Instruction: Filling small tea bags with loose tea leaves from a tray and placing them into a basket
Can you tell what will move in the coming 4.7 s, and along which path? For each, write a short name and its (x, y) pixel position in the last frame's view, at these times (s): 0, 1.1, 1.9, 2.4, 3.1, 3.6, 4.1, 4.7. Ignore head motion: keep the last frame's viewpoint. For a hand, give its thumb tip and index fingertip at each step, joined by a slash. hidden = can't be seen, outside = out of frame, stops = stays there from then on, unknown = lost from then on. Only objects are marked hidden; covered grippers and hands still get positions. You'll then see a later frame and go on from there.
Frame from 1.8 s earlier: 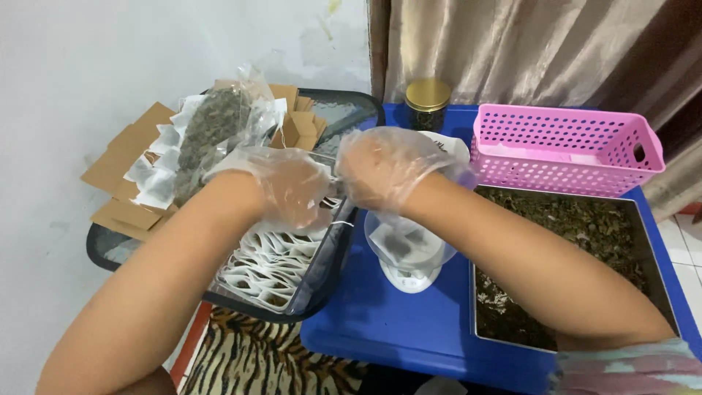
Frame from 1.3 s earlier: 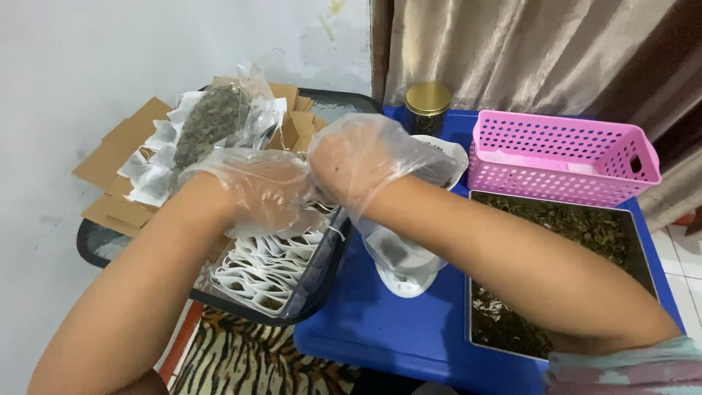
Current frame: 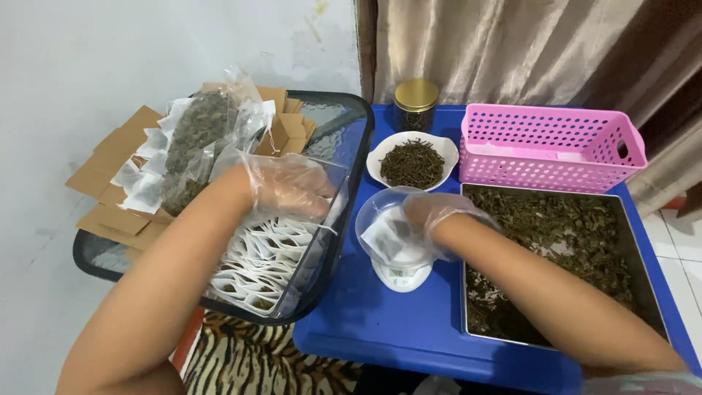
filled white tea bag: (393, 228) (321, 191) hidden hidden hidden hidden hidden hidden
filled white tea bag: (383, 241) (383, 241) (386, 239) (391, 230) (336, 187) (322, 190) hidden hidden
left hand: (326, 214)/(308, 215) (307, 204)/(285, 206) (351, 231)/(322, 210) (371, 204)/(324, 210) (355, 222)/(323, 207) (328, 181)/(311, 180) (335, 182)/(320, 195) (286, 171)/(290, 168)
right hand: (404, 233)/(413, 230) (323, 178)/(336, 186) (382, 231)/(397, 224) (390, 234)/(398, 228) (338, 168)/(336, 171) (320, 179)/(345, 187) (360, 174)/(363, 176) (388, 186)/(337, 174)

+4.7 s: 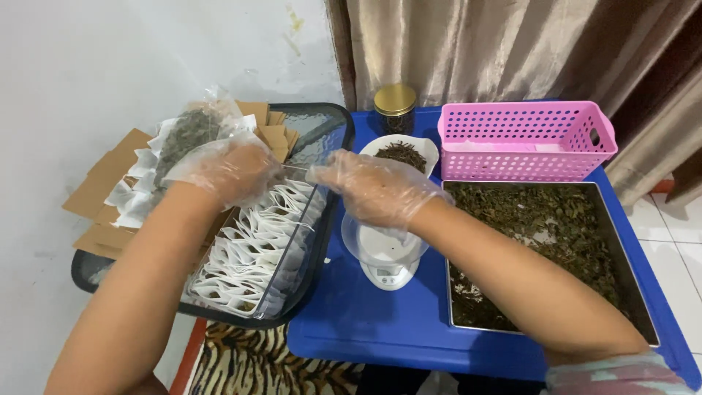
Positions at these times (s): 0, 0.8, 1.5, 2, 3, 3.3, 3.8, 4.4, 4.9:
left hand: (264, 179)/(269, 176) (264, 181)/(264, 192) (256, 186)/(257, 192) (255, 197)/(248, 207) (268, 190)/(268, 190) (289, 185)/(269, 197) (292, 178)/(280, 180) (264, 171)/(276, 174) (289, 190)/(283, 197)
right hand: (355, 185)/(307, 178) (350, 190)/(330, 195) (350, 188)/(330, 197) (302, 182)/(318, 188) (288, 199)/(312, 199) (291, 196)/(313, 201) (292, 197)/(320, 197) (291, 201)/(320, 195) (292, 198)/(320, 191)

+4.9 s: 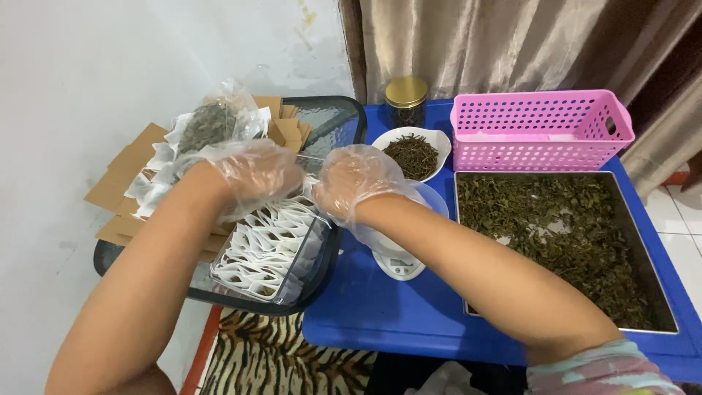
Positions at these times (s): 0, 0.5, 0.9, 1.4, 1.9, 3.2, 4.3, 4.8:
left hand: (307, 180)/(300, 187) (341, 177)/(303, 203) (303, 187)/(297, 195) (380, 245)/(376, 249) (507, 322)/(503, 306) (509, 317)/(495, 321) (508, 318)/(494, 325) (500, 320)/(494, 320)
right hand: (309, 188)/(336, 182) (344, 184)/(345, 164) (534, 301)/(522, 272) (554, 297)/(557, 278) (560, 304)/(590, 261) (512, 220)/(499, 230) (465, 235)/(461, 214) (500, 201)/(495, 205)

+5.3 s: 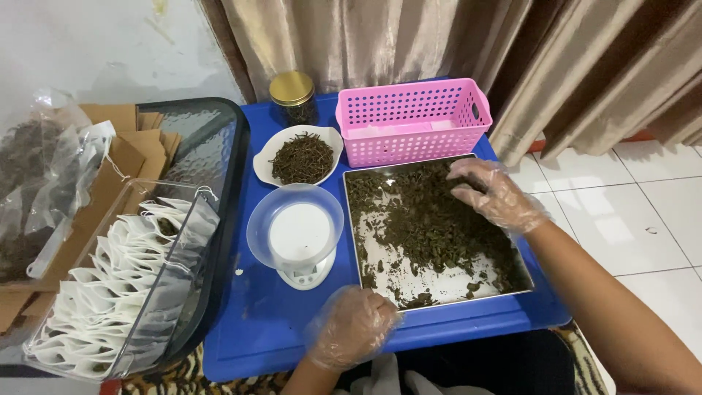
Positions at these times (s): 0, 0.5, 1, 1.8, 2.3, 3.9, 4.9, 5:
small white drawstring tea bag: hidden hidden hidden hidden hidden hidden (399, 118) (399, 162)
left hand: (385, 315)/(383, 320) (400, 303)/(385, 314) (408, 317)/(397, 299) (428, 264)/(418, 261) (412, 258)/(406, 263) (405, 257)/(405, 264) (413, 252)/(409, 250) (412, 241)/(402, 219)
right hand: (451, 192)/(445, 178) (393, 289)/(384, 245) (430, 270)/(426, 229) (443, 240)/(434, 245) (380, 124)/(374, 122) (373, 117)/(361, 122) (404, 137)/(398, 125) (412, 176)/(402, 173)

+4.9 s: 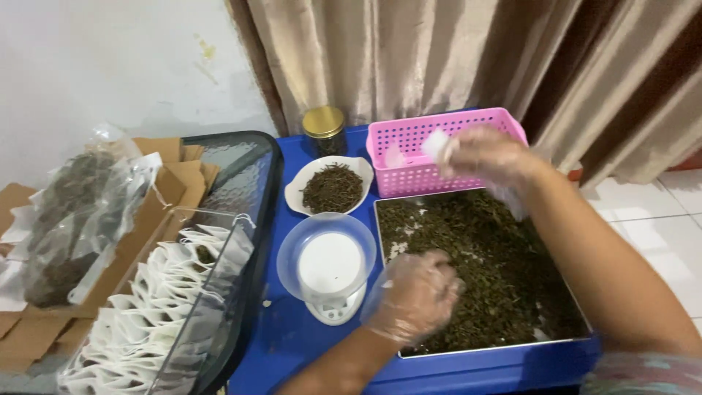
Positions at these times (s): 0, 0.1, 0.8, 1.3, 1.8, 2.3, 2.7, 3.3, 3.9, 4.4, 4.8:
small white drawstring tea bag: (437, 145) (439, 189) (440, 251) (448, 243) (436, 237) (437, 243) (444, 250) (453, 240) (450, 241) (446, 247) (443, 247)
left hand: (454, 285)/(449, 283) (453, 273)/(441, 249) (434, 249)/(439, 253) (466, 275)/(453, 223) (429, 244)/(429, 241) (419, 264)/(426, 252) (428, 262)/(435, 260) (455, 258)/(457, 252) (446, 248)/(446, 262) (446, 251)/(434, 270) (447, 247)/(435, 266)
right hand: (443, 163)/(435, 152) (453, 203)/(441, 200) (463, 265)/(444, 240) (465, 252)/(475, 255) (458, 237)/(471, 243) (456, 238)/(459, 240) (460, 245)/(452, 250) (456, 243)/(471, 257) (443, 254)/(461, 262) (449, 263)/(442, 259) (452, 256)/(448, 259)

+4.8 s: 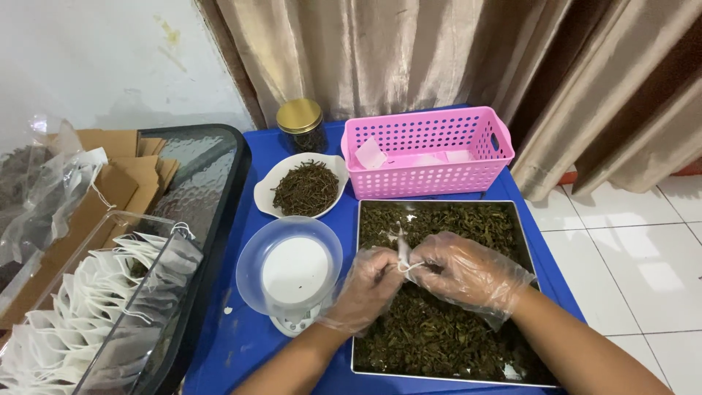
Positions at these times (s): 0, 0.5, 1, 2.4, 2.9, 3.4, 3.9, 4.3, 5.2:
small white drawstring tea bag: (405, 261) (396, 255) (409, 271) (396, 262) (397, 266) (395, 265) (395, 267) (394, 267) (411, 297)
left hand: (407, 263)/(394, 282) (401, 262)/(385, 282) (404, 275)/(397, 293) (402, 270)/(401, 270) (404, 269)/(397, 272) (405, 272)/(399, 274) (409, 274)/(397, 276) (408, 270)/(402, 270) (423, 303)/(420, 283)
right hand: (414, 271)/(411, 274) (417, 272)/(398, 267) (407, 292)/(392, 265) (423, 259)/(411, 246) (428, 253)/(413, 226) (438, 249)/(418, 235) (420, 255)/(415, 239) (419, 270)/(409, 240) (409, 303)/(417, 283)

